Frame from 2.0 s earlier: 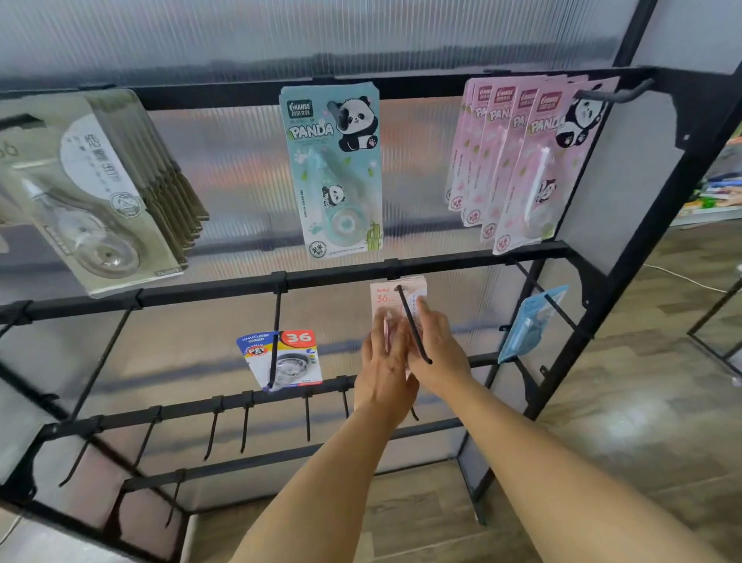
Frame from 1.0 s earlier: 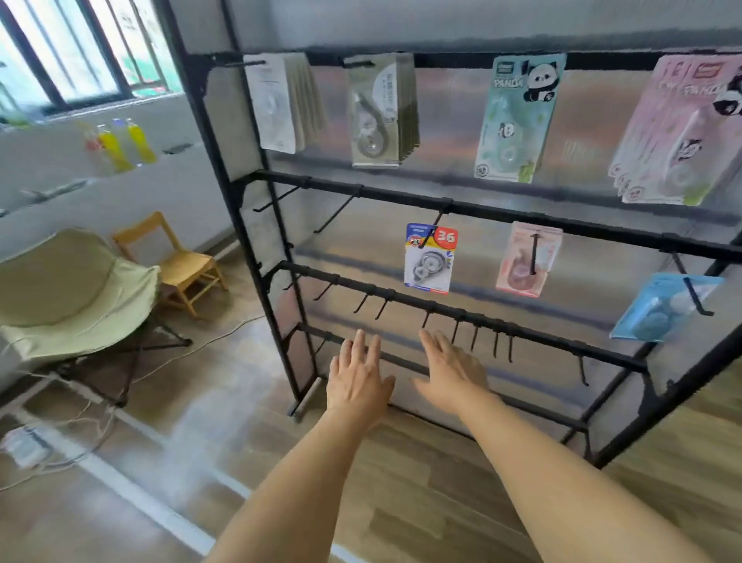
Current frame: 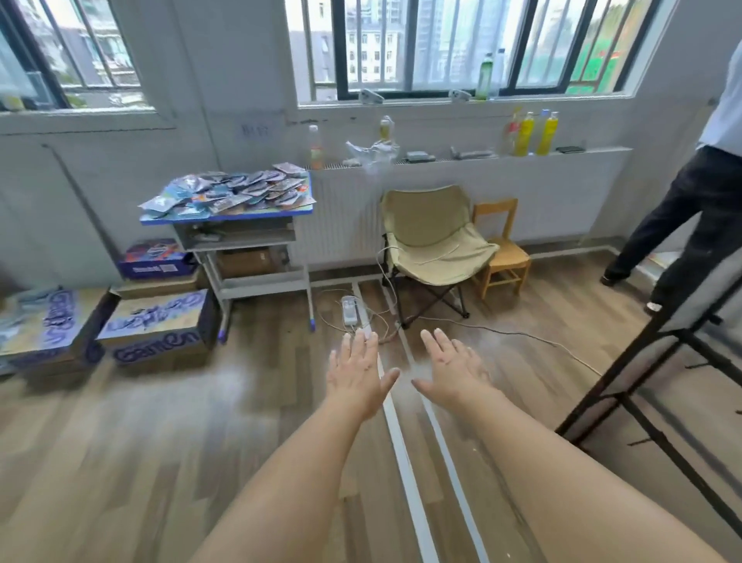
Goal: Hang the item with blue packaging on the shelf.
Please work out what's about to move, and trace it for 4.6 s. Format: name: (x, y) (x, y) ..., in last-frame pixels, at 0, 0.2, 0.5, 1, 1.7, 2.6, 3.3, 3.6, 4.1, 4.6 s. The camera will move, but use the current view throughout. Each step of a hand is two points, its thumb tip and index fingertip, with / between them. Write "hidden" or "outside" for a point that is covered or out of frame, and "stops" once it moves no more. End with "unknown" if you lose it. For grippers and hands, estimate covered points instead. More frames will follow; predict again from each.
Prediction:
left hand: (395, 362)/(372, 326) (357, 330)/(334, 303) (332, 271)/(309, 250) (283, 231)/(263, 218) (238, 192)/(224, 184) (233, 182)/(227, 175) (243, 188)/(241, 183) (238, 189)/(241, 185) (245, 171)/(241, 164) (248, 176)/(245, 174)
right hand: (410, 373)/(424, 325) (373, 337)/(383, 295) (350, 272)/(355, 241) (300, 229)/(301, 205) (260, 184)/(263, 169) (248, 176)/(256, 166) (250, 179)/(259, 168) (251, 179)/(259, 167) stops

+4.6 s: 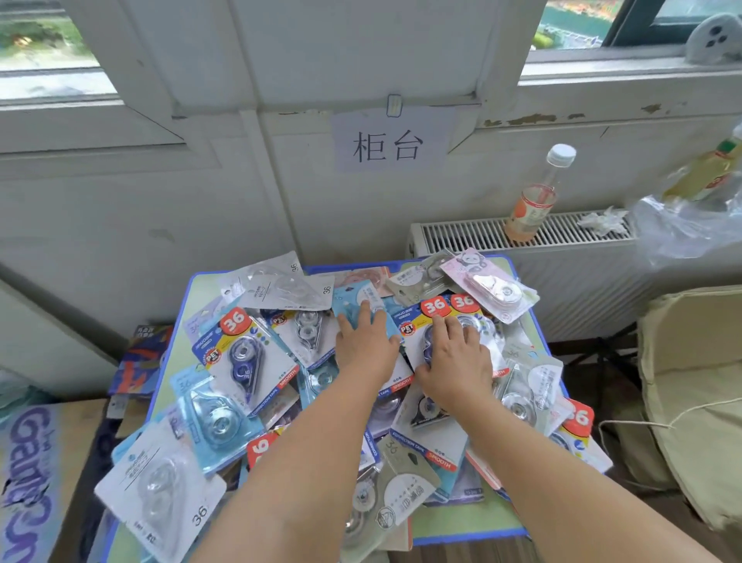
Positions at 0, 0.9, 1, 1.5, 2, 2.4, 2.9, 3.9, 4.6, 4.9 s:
light blue correction tape pack: (362, 311) (373, 359) (373, 362) (435, 357) (564, 461) outside hidden hidden hidden hidden
blue 36 correction tape pack: (429, 337) (444, 357) (446, 358) (525, 374) outside outside hidden hidden hidden hidden
left hand: (393, 331)/(378, 305) (402, 393)/(384, 352) (404, 396)/(384, 355) (467, 405)/(451, 354) (579, 537)/(590, 469) outside unknown
right hand: (424, 356)/(439, 309) (437, 375)/(460, 321) (443, 376)/(465, 320) (518, 402)/(556, 345) outside outside unknown

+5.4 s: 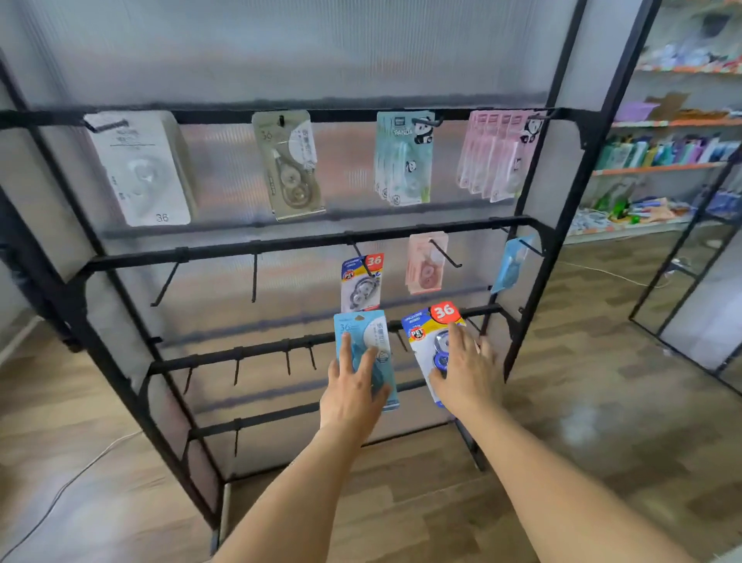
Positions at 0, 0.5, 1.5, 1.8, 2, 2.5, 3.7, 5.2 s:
light blue correction tape pack: (365, 356) (333, 326) (369, 315) (449, 309) (507, 309) (568, 289) (549, 268) (525, 244)
blue 36 correction tape pack: (439, 349) (389, 312) (366, 287) stops
left hand: (386, 382)/(372, 341) (355, 352)/(340, 314) (388, 343)/(378, 303) (462, 344)/(452, 302) (518, 346)/(502, 301) (577, 327)/(562, 285) (555, 297)/(531, 261) (522, 315)/(491, 296)
right hand: (434, 363)/(454, 321) (386, 332)/(403, 289) (404, 310)/(413, 287) (454, 320)/(466, 285) (505, 324)/(514, 285) (565, 306)/(574, 272) (546, 283)/(546, 254) (522, 310)/(511, 277)

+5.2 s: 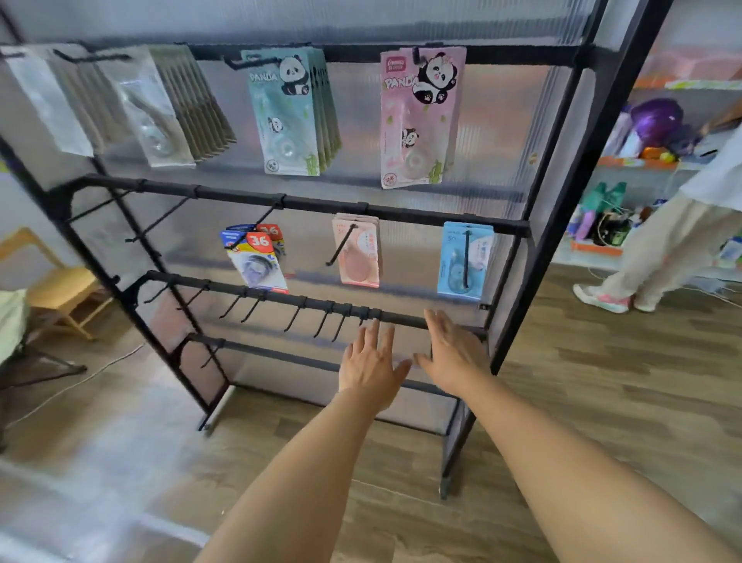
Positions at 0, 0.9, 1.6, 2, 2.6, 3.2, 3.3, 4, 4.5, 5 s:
left hand: (407, 354)/(387, 315) outside outside outside outside outside outside outside outside outside
right hand: (413, 348)/(427, 301) outside outside outside outside outside outside outside outside outside

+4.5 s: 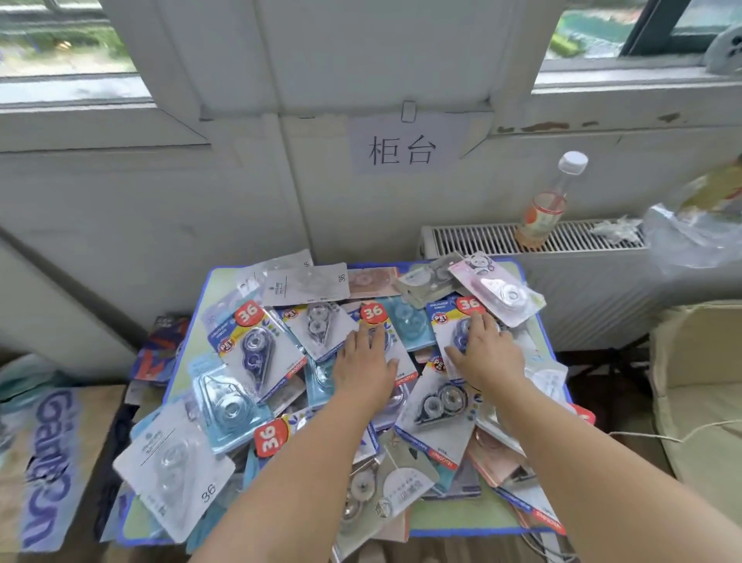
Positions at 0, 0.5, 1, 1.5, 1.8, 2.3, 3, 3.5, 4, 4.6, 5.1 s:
blue 36 correction tape pack: (461, 332) (464, 332) (475, 358) (483, 360) (488, 360) (537, 362) outside hidden hidden hidden hidden
blue 36 correction tape pack with red stripe: (378, 342) (380, 346) (418, 390) (416, 391) (416, 387) (452, 363) (603, 547) outside hidden hidden hidden
left hand: (392, 353)/(377, 318) (373, 358)/(373, 316) (421, 399)/(418, 353) (434, 393)/(417, 352) (436, 389)/(420, 352) (473, 376)/(465, 330) outside/(660, 527) outside unknown
right hand: (446, 341)/(477, 305) (454, 338)/(483, 306) (464, 367)/(496, 329) (473, 372)/(503, 330) (475, 373)/(506, 332) (518, 376)/(566, 341) outside unknown

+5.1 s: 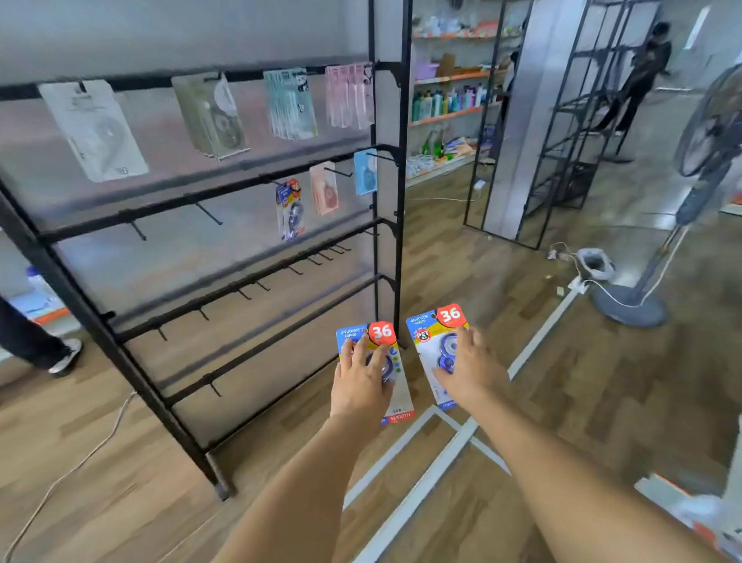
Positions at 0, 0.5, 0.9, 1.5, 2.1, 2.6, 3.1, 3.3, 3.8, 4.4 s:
blue 36 correction tape pack: (444, 353) (415, 273) (368, 232) (332, 209) (316, 209) (298, 180) (298, 180) (298, 180) hidden hidden
blue 36 correction tape pack with red stripe: (374, 370) (364, 294) (324, 254) (302, 232) (289, 223) (309, 216) (314, 214) (311, 214) (294, 206) (279, 195)
left hand: (390, 373)/(381, 338) (377, 296)/(367, 271) (336, 252)/(325, 230) (316, 232)/(299, 215) (304, 227)/(287, 210) (322, 222)/(310, 202) (324, 217)/(307, 200) (323, 213)/(305, 196) (303, 210)/(283, 193) (285, 205)/(267, 188)
right hand: (435, 362)/(459, 327) (406, 288)/(422, 261) (361, 246)/(375, 220) (328, 219)/(333, 187) (312, 220)/(315, 190) (321, 198)/(321, 183) (317, 200)/(313, 187) (316, 200)/(311, 190) (302, 207)/(297, 186) (285, 206)/(282, 182)

